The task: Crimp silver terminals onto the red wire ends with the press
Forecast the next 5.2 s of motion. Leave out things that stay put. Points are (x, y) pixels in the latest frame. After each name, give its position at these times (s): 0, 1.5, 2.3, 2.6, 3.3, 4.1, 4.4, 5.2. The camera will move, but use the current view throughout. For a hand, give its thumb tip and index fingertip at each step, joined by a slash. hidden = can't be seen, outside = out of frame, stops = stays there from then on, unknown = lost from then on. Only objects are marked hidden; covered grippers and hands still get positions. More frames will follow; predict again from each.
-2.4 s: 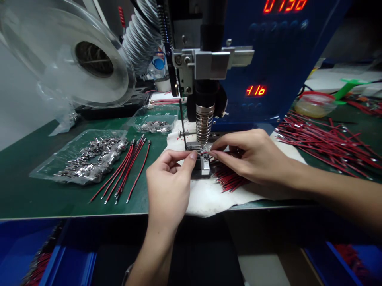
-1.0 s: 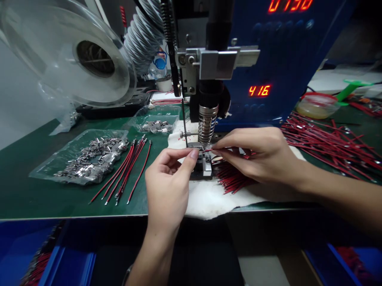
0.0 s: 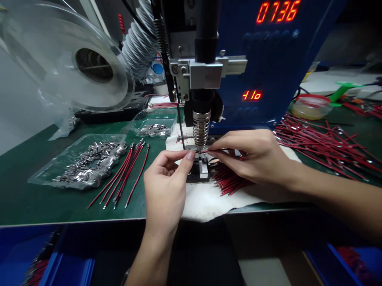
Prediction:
small silver terminal: (198, 152) (198, 158) (198, 159) (196, 158) stops
left hand: (194, 154)/(191, 154) (198, 157)/(193, 162) stops

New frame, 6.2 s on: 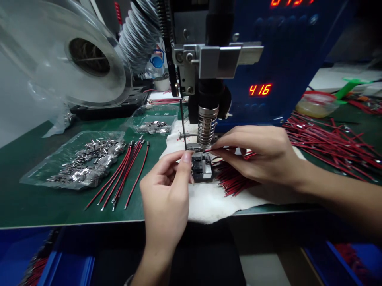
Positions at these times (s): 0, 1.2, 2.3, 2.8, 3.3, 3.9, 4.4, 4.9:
right hand: (219, 153)/(214, 153) (220, 152)/(215, 152) (224, 156)/(216, 159) (222, 159)/(216, 161) (219, 151)/(212, 154) stops

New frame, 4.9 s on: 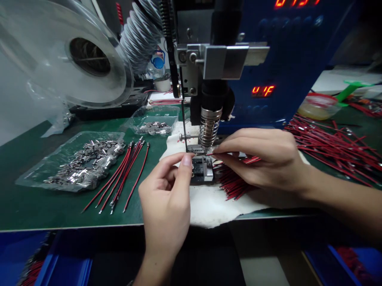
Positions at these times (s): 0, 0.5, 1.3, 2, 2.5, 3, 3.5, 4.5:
short red wire: (213, 155) (215, 160) (217, 167) (217, 164) stops
small silver terminal: (197, 156) (199, 160) (203, 171) (203, 167) stops
left hand: (191, 159)/(192, 158) (189, 161)/(192, 162) (194, 167)/(183, 168) (196, 168)/(187, 168) (193, 166)/(189, 169) (189, 164)/(186, 166) (187, 163)/(186, 168) (190, 165)/(187, 168)
right hand: (221, 156)/(217, 157) (224, 161)/(219, 163) (229, 168)/(222, 169) (228, 165)/(223, 167) (227, 167)/(221, 168) (229, 164)/(221, 162) (228, 165)/(222, 164) (231, 164)/(221, 166)

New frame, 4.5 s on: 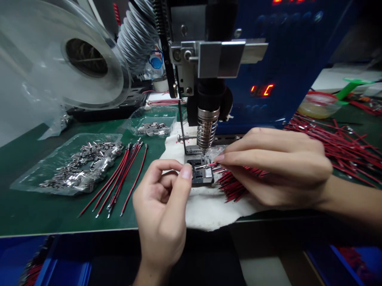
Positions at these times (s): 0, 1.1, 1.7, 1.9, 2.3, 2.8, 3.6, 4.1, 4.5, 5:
short red wire: (215, 164) (216, 165) (215, 165) (215, 165) (215, 160) (215, 160) (217, 170) (144, 191) (133, 179) hidden
small silver terminal: (200, 167) (199, 167) (200, 167) (199, 168) (199, 162) (199, 161) (195, 162) (150, 136) (142, 147) hidden
left hand: (188, 167)/(185, 171) (189, 168)/(186, 171) (191, 168)/(185, 172) (191, 169)/(185, 173) (189, 168)/(188, 167) (188, 165)/(189, 163) (229, 203)/(231, 196) (152, 177)/(144, 199) (137, 161)/(127, 175) (134, 161)/(120, 166)
right hand: (230, 166)/(220, 167) (229, 168)/(218, 171) (228, 167)/(223, 170) (229, 167)/(223, 170) (231, 161)/(221, 167) (233, 161)/(223, 165) (224, 175)/(217, 174) (233, 201)/(230, 197) (252, 175)/(242, 170) (243, 178)/(235, 170)

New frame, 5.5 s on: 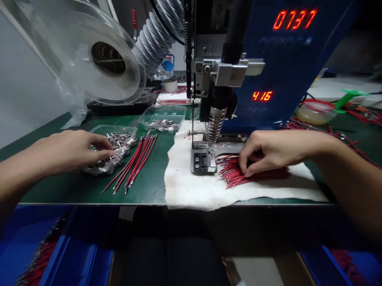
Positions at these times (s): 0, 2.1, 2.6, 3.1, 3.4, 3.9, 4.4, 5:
short red wire: hidden hidden hidden (223, 157) (220, 149) (214, 153) stops
right hand: (248, 176)/(249, 178) (233, 171)/(231, 173) (235, 167)/(232, 167) (232, 158)/(232, 161) (225, 151)/(223, 151) (220, 155)/(216, 153) (219, 153)/(218, 157) (218, 153)/(221, 156)

